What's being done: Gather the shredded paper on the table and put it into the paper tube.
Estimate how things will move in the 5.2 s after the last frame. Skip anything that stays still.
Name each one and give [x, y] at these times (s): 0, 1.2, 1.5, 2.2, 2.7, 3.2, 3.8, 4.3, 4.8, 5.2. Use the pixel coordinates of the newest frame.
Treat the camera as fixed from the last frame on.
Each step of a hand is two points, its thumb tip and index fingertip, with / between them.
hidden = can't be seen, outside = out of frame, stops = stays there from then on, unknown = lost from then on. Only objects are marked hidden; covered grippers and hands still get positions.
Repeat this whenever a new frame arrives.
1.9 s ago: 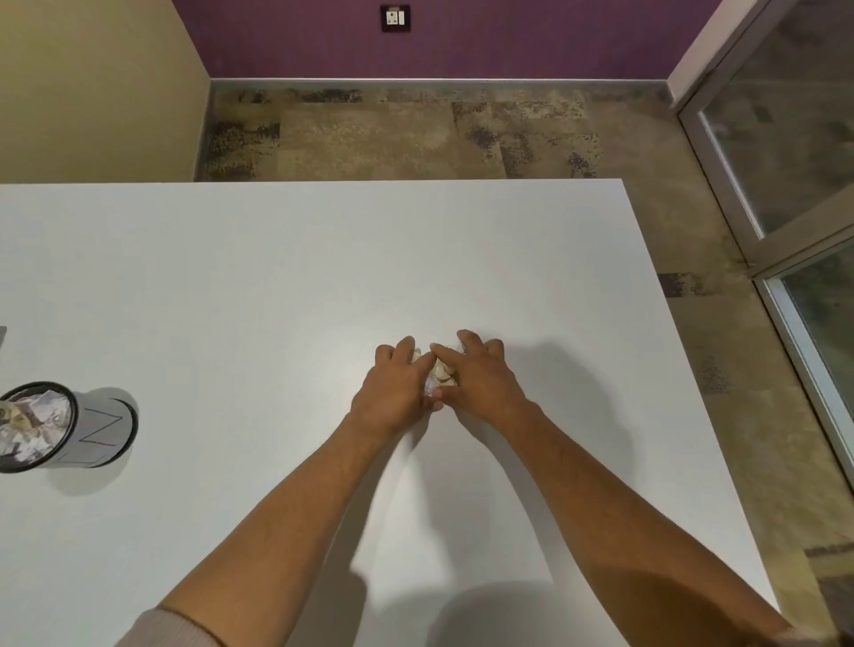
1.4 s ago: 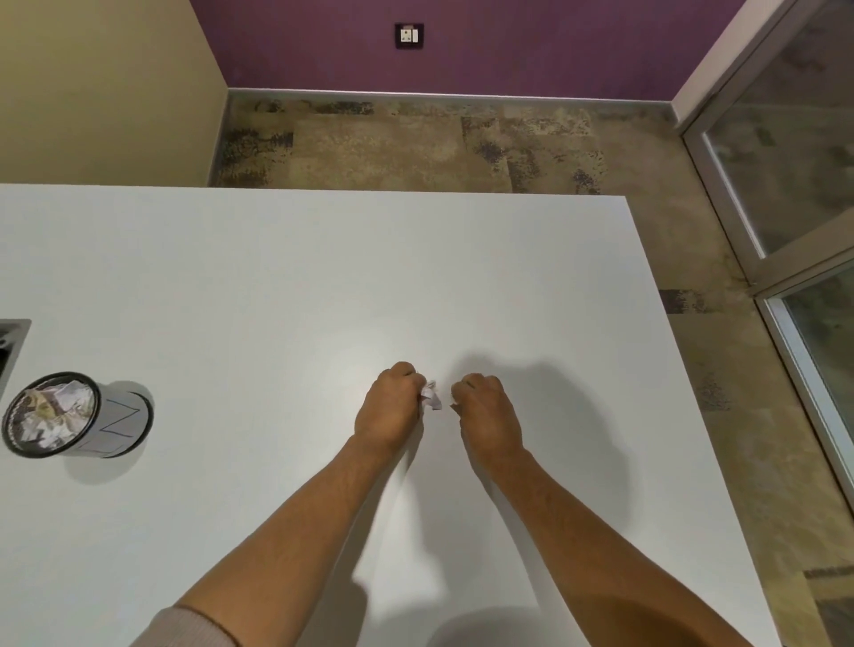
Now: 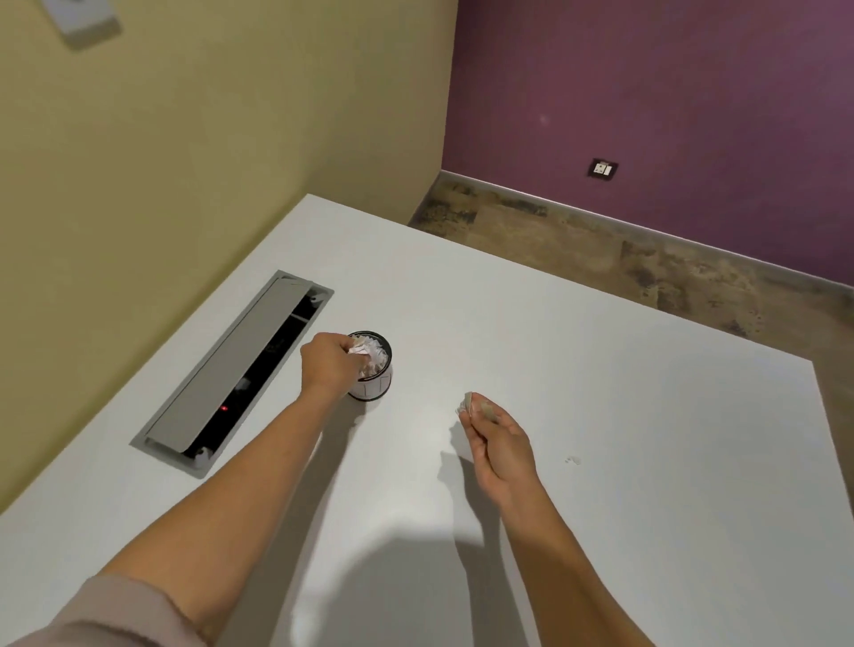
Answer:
bunch of beige and white shredded paper: [478, 408] [391, 343] [367, 345] [361, 350] hidden hidden hidden hidden hidden hidden
left hand: [361, 364]/[357, 368] [377, 460]/[372, 430] [377, 463]/[369, 426] [380, 462]/[370, 429] [380, 463]/[369, 426] [381, 462]/[368, 424] [381, 462]/[369, 426] stops
right hand: [469, 411]/[468, 398] [375, 345]/[375, 335] [372, 354]/[356, 332] [371, 350]/[374, 328] [370, 357]/[370, 352] [364, 359]/[358, 355] [359, 348]/[351, 348] [352, 363]/[356, 364] [358, 359]/[352, 359] [405, 333]/[395, 324]

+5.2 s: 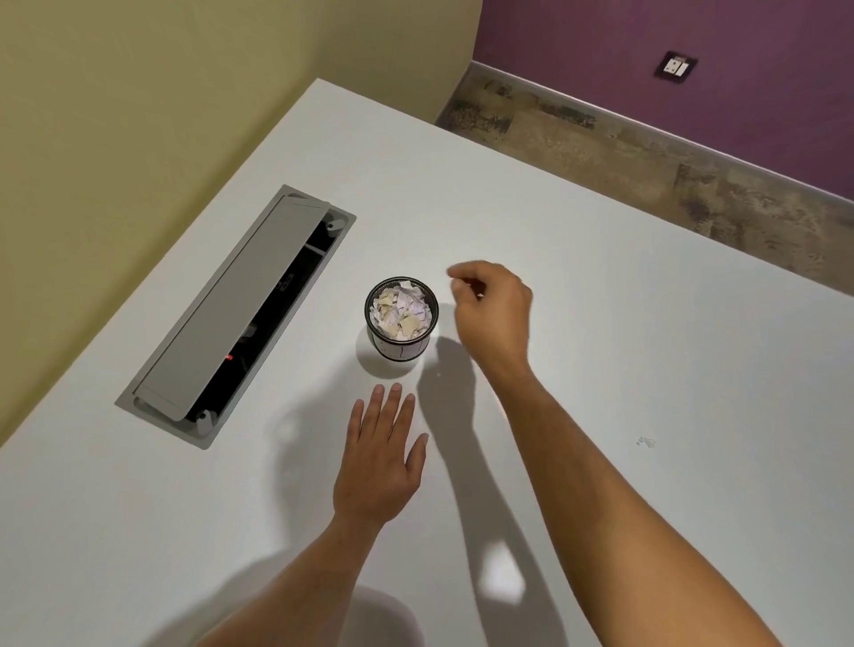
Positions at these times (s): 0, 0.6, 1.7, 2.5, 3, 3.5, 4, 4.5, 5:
small white paper scrap: [645, 442] [645, 442] [645, 442] hidden hidden [712, 484] hidden hidden hidden
small clump of paper scraps: hidden hidden [758, 504] hidden hidden [744, 515] [781, 523] [792, 528] [805, 543]
left hand: [419, 438]/[407, 397] [419, 438]/[405, 398] [622, 478]/[619, 436] [646, 457]/[659, 466] [648, 471]/[659, 473] [741, 495]/[767, 508] [725, 436]/[720, 439] [717, 444]/[712, 446] [717, 474]/[713, 480]
right hand: [464, 285]/[450, 273] [479, 364]/[473, 373] [755, 510]/[751, 493] [759, 458]/[771, 468] [736, 495]/[720, 483] [729, 497]/[720, 481] [761, 499]/[758, 493] [772, 505]/[769, 496] [795, 522]/[770, 508]

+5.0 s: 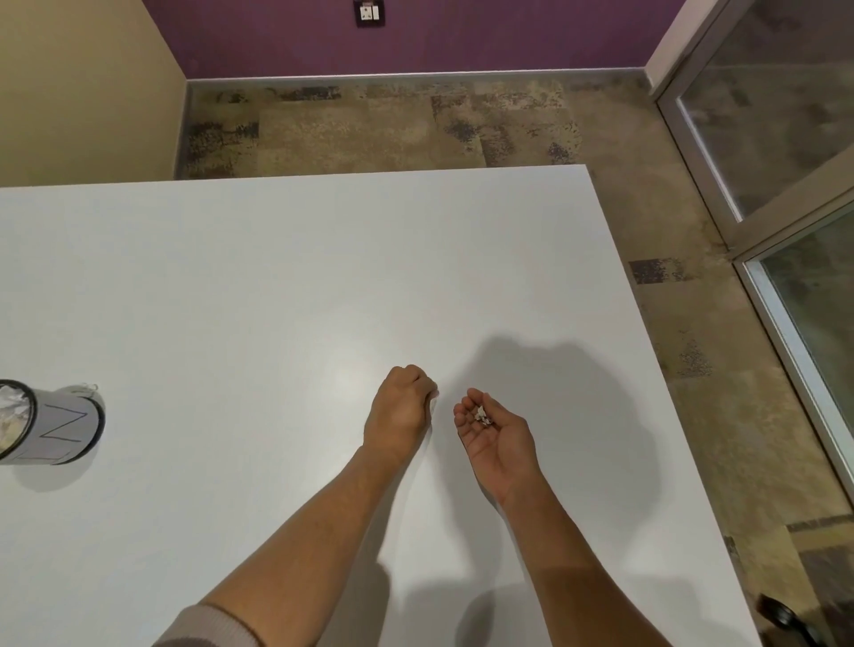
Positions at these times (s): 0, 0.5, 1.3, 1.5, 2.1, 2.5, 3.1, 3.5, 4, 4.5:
small clump of paper scraps: [480, 415] [461, 440] [304, 511] [258, 518] [73, 428] hidden hidden hidden hidden hidden
left hand: [426, 388]/[429, 394] [428, 410]/[435, 426] [261, 524]/[287, 500] [163, 541]/[185, 499] [114, 518]/[114, 480] [116, 519]/[111, 477] [122, 516]/[119, 478] stops
right hand: [476, 398]/[464, 396] [448, 421]/[440, 420] [303, 493]/[273, 489] [256, 502]/[235, 492] [75, 414]/[42, 410] outside [104, 392]/[76, 374] [96, 409]/[88, 405] [100, 405]/[93, 398] [111, 396]/[103, 408]

